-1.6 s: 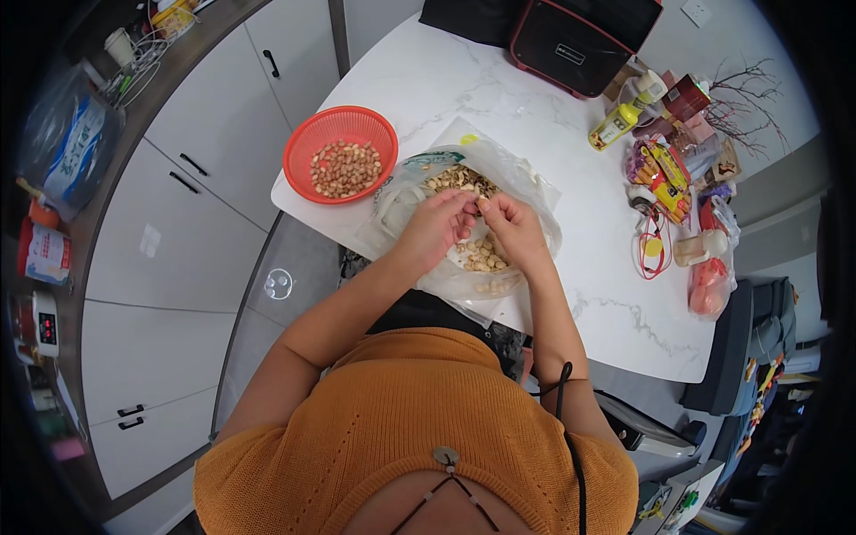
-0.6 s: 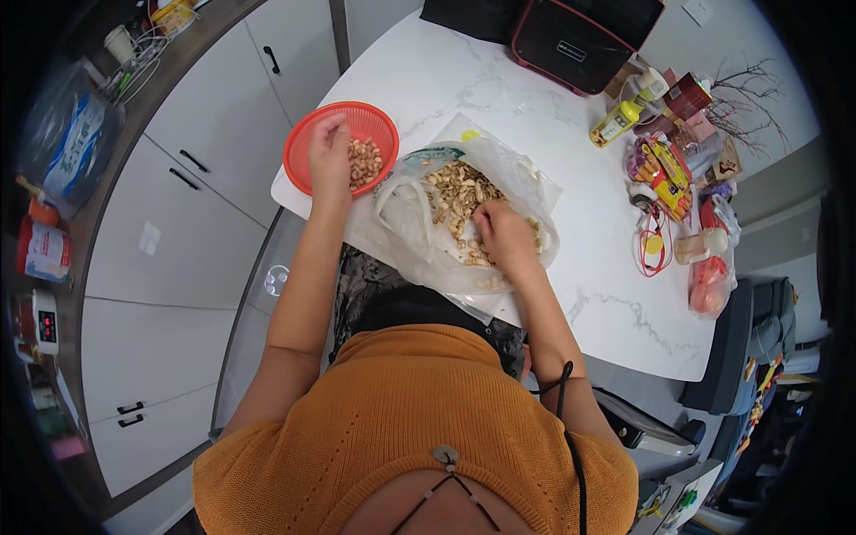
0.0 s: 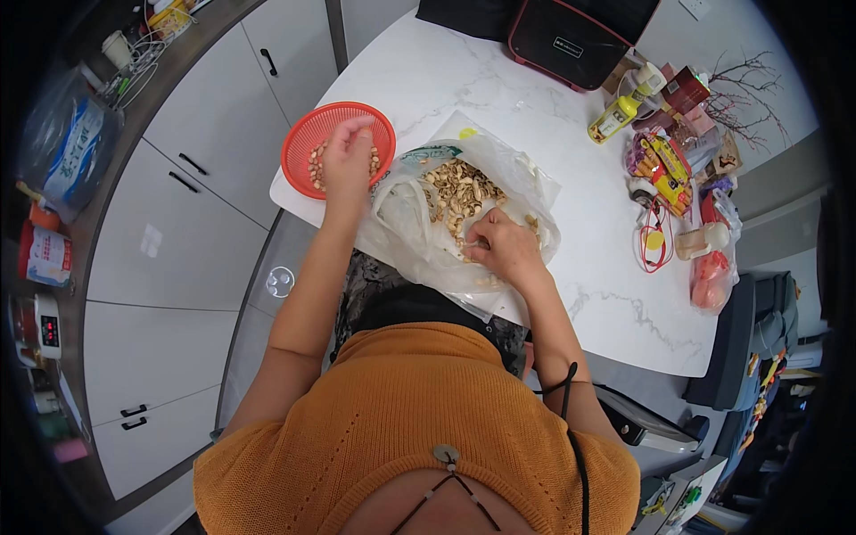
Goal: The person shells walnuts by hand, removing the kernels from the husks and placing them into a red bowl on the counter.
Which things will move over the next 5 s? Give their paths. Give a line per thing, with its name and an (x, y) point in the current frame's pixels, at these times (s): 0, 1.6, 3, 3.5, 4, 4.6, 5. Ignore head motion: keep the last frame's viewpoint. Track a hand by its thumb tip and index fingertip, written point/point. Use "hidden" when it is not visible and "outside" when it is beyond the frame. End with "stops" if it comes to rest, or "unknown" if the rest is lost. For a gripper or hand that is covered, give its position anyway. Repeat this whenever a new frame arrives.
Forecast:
left hand: (370, 131)/(375, 121) (459, 198)/(464, 196) (445, 176)/(455, 173) (350, 133)/(353, 125) (436, 180)/(443, 174) (458, 198)/(466, 193) (470, 213)/(477, 201)
right hand: (474, 248)/(477, 238) (485, 209)/(493, 209) (484, 207)/(484, 185) (479, 241)/(482, 232) (478, 224)/(476, 212) (491, 212)/(485, 209) (499, 201)/(489, 186)

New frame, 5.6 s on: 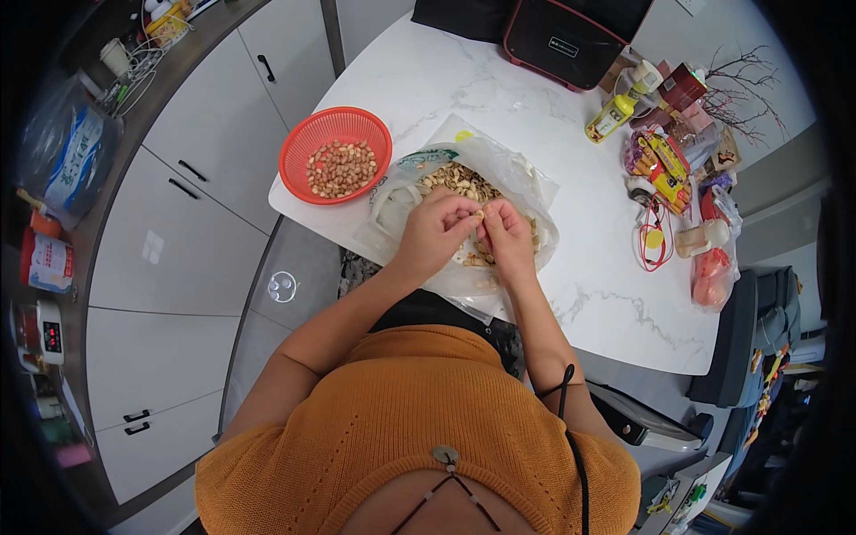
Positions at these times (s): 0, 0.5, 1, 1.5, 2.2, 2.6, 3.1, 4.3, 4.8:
peanut in shell: (480, 213) (475, 212) (476, 212) (474, 212) (472, 202) (475, 202) (477, 205) (471, 206) (469, 195)
left hand: (474, 221)/(476, 211) (468, 219)/(470, 215) (467, 220)/(469, 216) (461, 211)/(461, 211) (457, 194)/(471, 197) (465, 202)/(476, 202) (471, 211)/(471, 207) (468, 212)/(464, 212) (457, 198)/(462, 194)
right hand: (487, 206)/(481, 217) (477, 210)/(473, 220) (480, 210)/(476, 221) (481, 210)/(475, 220) (477, 209)/(481, 200) (481, 206)/(482, 200) (482, 206)/(482, 205) (477, 200)/(478, 210) (476, 196)/(477, 197)

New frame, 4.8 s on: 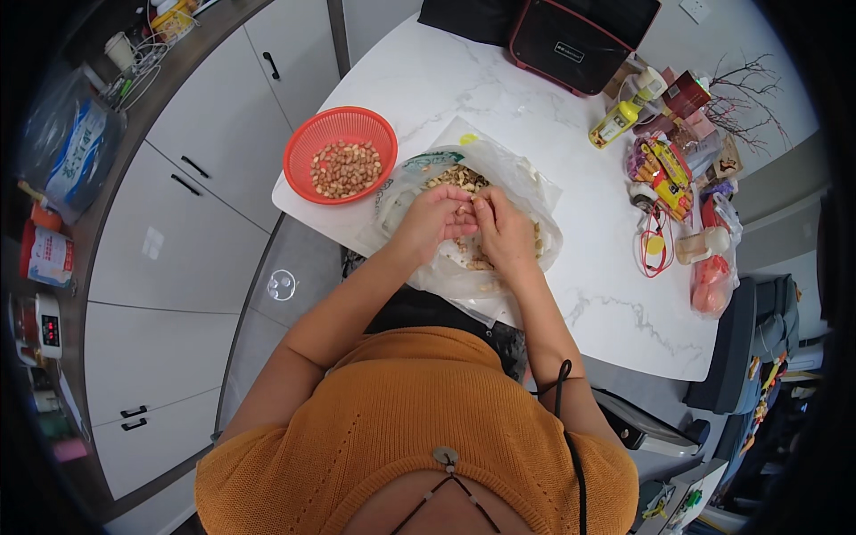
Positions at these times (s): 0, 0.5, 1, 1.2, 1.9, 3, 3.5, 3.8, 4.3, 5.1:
peanut in shell: hidden hidden (484, 246) (484, 241) (487, 216) (484, 210) (478, 214) (478, 212) (474, 206) (477, 198)
left hand: (461, 201)/(466, 197) (462, 197)/(464, 181) (343, 149)/(344, 142) (371, 153)/(372, 144) (450, 202)/(454, 197) (461, 208)/(463, 202) (472, 214)/(476, 217) (473, 212)/(478, 217) (464, 205)/(478, 207) (459, 194)/(471, 191)
right hand: (480, 200)/(482, 200) (489, 244)/(496, 235) (485, 253)/(491, 240) (481, 236)/(484, 230) (487, 219)/(484, 213) (484, 218)/(486, 210) (481, 219)/(483, 212) (479, 218)/(479, 209) (481, 213)/(479, 201) (485, 217)/(485, 192)

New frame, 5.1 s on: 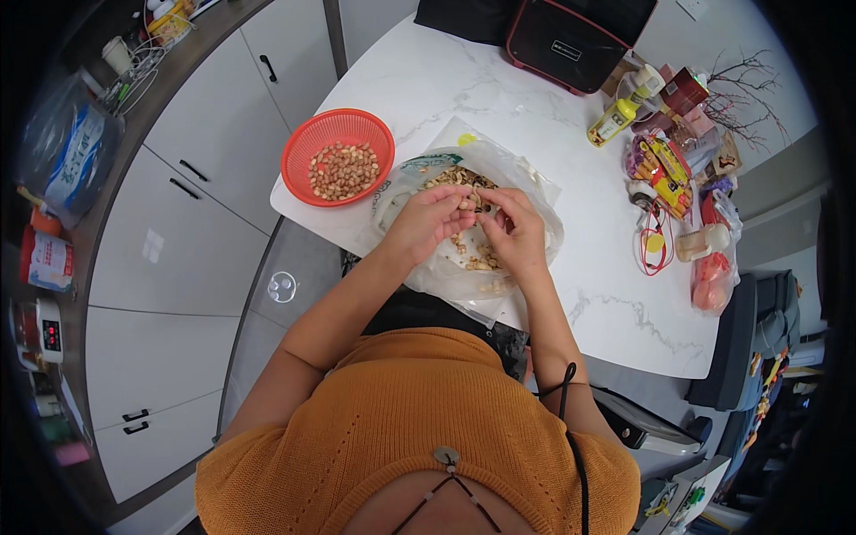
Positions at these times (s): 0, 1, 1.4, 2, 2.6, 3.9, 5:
left hand: (458, 195)/(469, 191) (449, 176)/(455, 165) (362, 147)/(365, 138) (414, 173)/(417, 163) (442, 192)/(446, 180) (449, 200)/(453, 188) (463, 212)/(466, 206)
right hand: (483, 217)/(483, 193) (492, 235)/(491, 222) (486, 220)/(475, 208) (486, 225)/(478, 206) (494, 213)/(483, 205) (482, 223)/(475, 211) (488, 222)/(485, 208)

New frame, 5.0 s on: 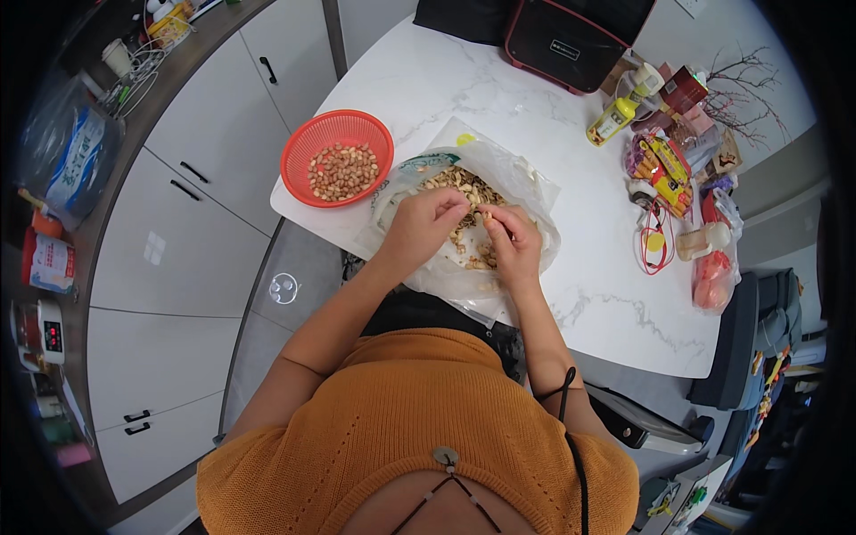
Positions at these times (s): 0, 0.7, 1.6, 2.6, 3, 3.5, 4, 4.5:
left hand: (462, 212)/(465, 205) (471, 216)/(478, 226) (455, 191)/(462, 180) (445, 195)/(452, 183) (452, 203)/(458, 195) (451, 203)/(457, 195) (454, 203)/(460, 198) (468, 216)/(473, 215)

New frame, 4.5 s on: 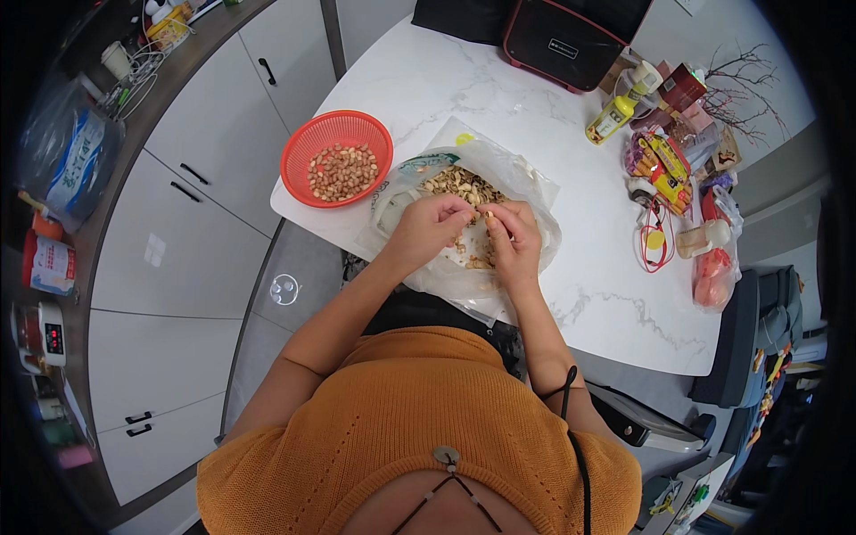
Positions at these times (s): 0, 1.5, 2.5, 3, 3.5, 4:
left hand: (468, 215)/(472, 214) (450, 187)/(458, 178) (447, 204)/(451, 194) (472, 227)/(472, 218) (466, 212)/(469, 202) (464, 212)/(467, 201)

